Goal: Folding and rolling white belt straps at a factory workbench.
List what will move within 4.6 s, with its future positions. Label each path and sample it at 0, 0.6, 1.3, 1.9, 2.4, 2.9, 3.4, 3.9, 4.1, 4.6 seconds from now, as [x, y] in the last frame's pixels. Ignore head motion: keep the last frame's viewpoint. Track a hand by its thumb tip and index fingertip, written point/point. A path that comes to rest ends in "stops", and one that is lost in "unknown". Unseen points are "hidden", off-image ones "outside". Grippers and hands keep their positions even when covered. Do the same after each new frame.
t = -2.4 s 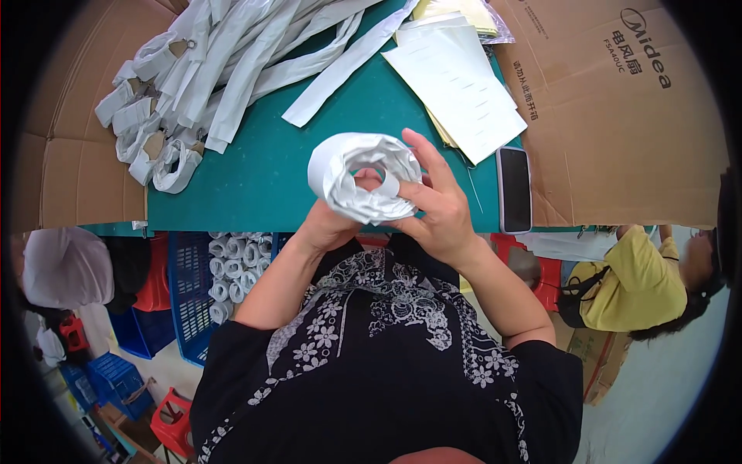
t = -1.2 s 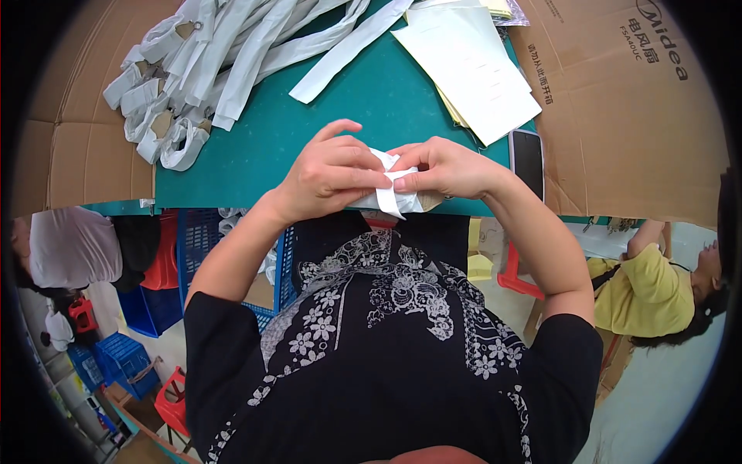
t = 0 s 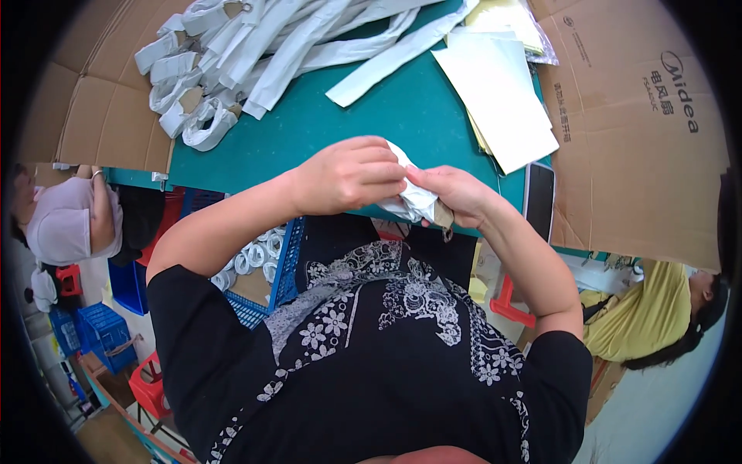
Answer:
white belt strap with metal clasp: [410, 191] [373, 202] [232, 140] stops
white belt strap with metal clasp: [397, 56] [397, 56] [397, 56] [421, 95] [446, 100] [433, 117] [425, 157] [421, 178] [419, 185] [428, 169]
stack of white sticker sheets: [496, 99] [496, 99] [496, 99] [496, 99] [510, 90] [509, 97] stops
left hand: [388, 198]/[404, 183] [372, 238]/[395, 175] [345, 114]/[331, 88] [399, 152]/[396, 138] [411, 160]/[429, 153] [406, 190]/[423, 183] [398, 216]/[406, 205] [409, 177]/[420, 192] [411, 167]/[423, 191] [397, 154]/[414, 167]
right hand: [409, 166]/[398, 195] [387, 211]/[380, 189] [412, 98]/[408, 102] [421, 77]/[414, 83] [447, 68]/[440, 67] [415, 105]/[415, 112] [416, 142]/[412, 132] [418, 166]/[407, 163] [425, 184]/[417, 174] [420, 184]/[414, 193]

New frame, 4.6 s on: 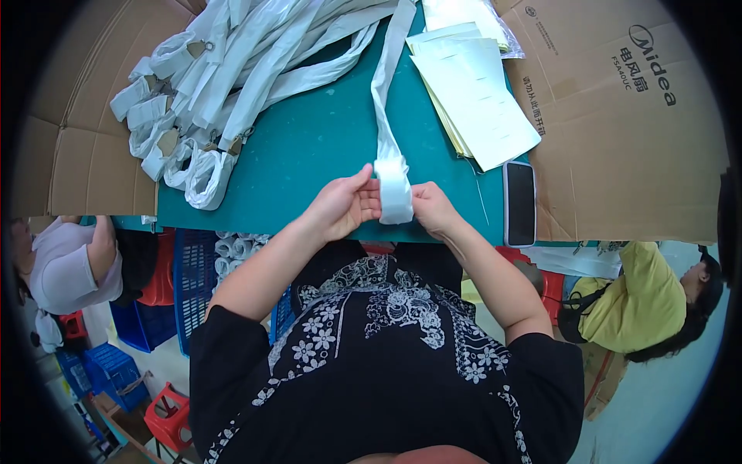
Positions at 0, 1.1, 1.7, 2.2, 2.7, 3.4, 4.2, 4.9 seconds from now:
white belt strap with metal clasp: [393, 186] [392, 191] [400, 194] [394, 184] [398, 185] [420, 200] [519, 144] [534, 107]
stack of white sticker sheets: [473, 97] [473, 97] [473, 97] [473, 97] [473, 97] [473, 97] [473, 97] [457, 87]
left hand: [366, 172]/[385, 181] [396, 217]/[394, 228] [389, 243]/[389, 227] [383, 213]/[385, 196] [376, 222]/[373, 218] [406, 207]/[413, 225] [460, 118]/[454, 118] [423, 122]/[442, 125]
right hand: [393, 197]/[389, 207] [388, 217]/[366, 186] [398, 178]/[381, 164] [394, 182]/[384, 171] [398, 176]/[392, 144] [418, 235]/[394, 255] [518, 165]/[510, 151] [538, 119]/[523, 111]

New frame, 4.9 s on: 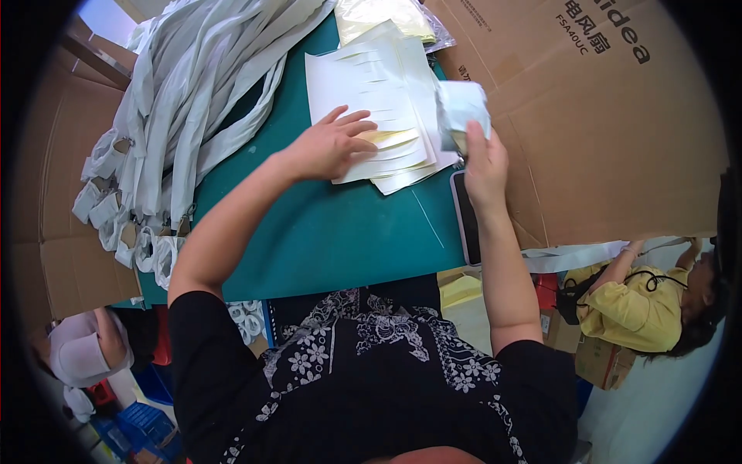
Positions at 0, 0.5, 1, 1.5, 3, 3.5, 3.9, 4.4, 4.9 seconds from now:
white belt strap with metal clasp: [464, 113] [419, 88] [390, 111] [368, 110] [332, 229] [317, 226] [306, 225] [313, 223] [333, 286]
small white sticker strip: [388, 154] [411, 156] [385, 152] [284, 200] hidden hidden [327, 230] [333, 233] [340, 275]
left hand: [350, 156]/[371, 153] [381, 168]/[380, 168] [357, 165]/[362, 170] [287, 199]/[293, 202] [321, 243]/[312, 238] [312, 275]/[321, 238] [312, 266]/[321, 205] [318, 259]/[310, 245] [319, 286]/[323, 279]
right hand: [473, 123]/[458, 116] [428, 88]/[415, 97] [394, 136]/[399, 130] [383, 131]/[391, 117] [349, 240]/[349, 225] [335, 266]/[334, 254] [328, 271]/[325, 254] [338, 265]/[335, 250] [340, 278]/[342, 271]

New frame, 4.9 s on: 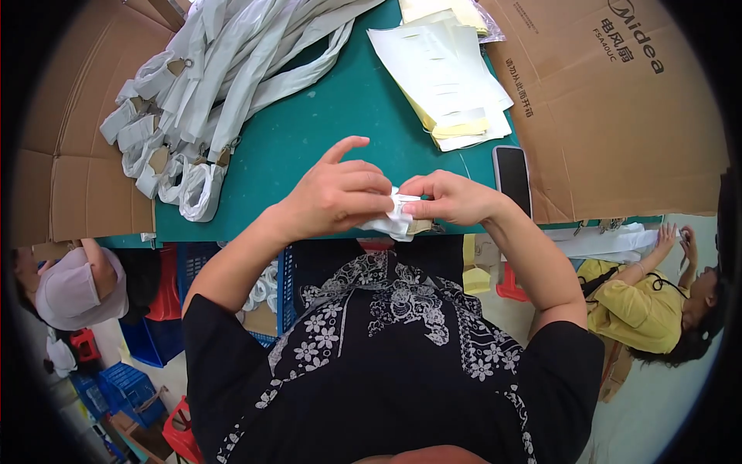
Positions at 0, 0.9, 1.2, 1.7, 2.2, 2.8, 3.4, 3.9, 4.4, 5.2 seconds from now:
white belt strap with metal clasp: [397, 215] [377, 195] [362, 244] [153, 176] [158, 179] stops
white belt strap with metal clasp: hidden hidden [244, 78] [244, 78] [269, 59] [339, 93] [358, 145] [345, 155] [345, 193] [368, 166]
left hand: [379, 216]/[388, 206] [360, 211]/[358, 203] [372, 263]/[373, 185] [182, 182]/[166, 159] [261, 114]/[247, 100] [371, 154]/[350, 150] [358, 215]/[355, 212] [361, 237]/[368, 227] [351, 180]/[359, 198] [325, 203]/[325, 181]
right hand: [401, 211]/[396, 211] [375, 180]/[377, 195] [372, 254]/[361, 236] [337, 117]/[341, 111] [273, 61]/[272, 75] [339, 78]/[336, 88] [347, 107]/[341, 120] [338, 123]/[327, 126] [351, 185]/[344, 187] [370, 182]/[354, 185]

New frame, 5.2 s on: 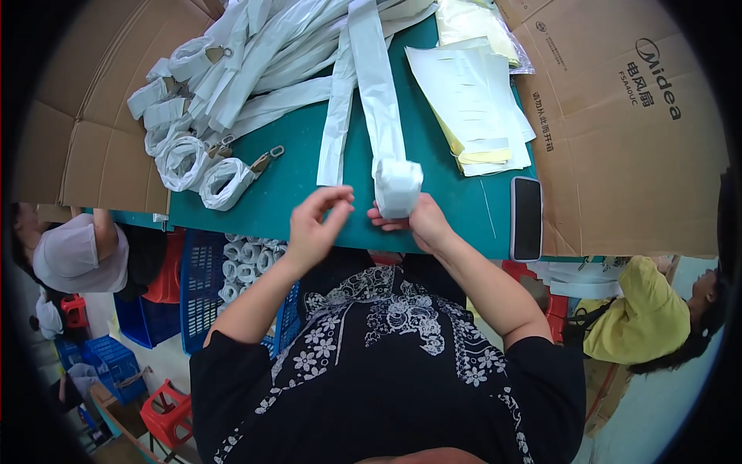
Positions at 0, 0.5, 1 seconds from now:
white belt strap with metal clasp: [395, 180] [386, 198] [374, 201]
left hand: [350, 210]/[351, 189] [383, 238]/[385, 228] [357, 197]/[370, 204]
right hand: [394, 196]/[377, 197] [391, 200]/[372, 192] [378, 205]/[370, 191]

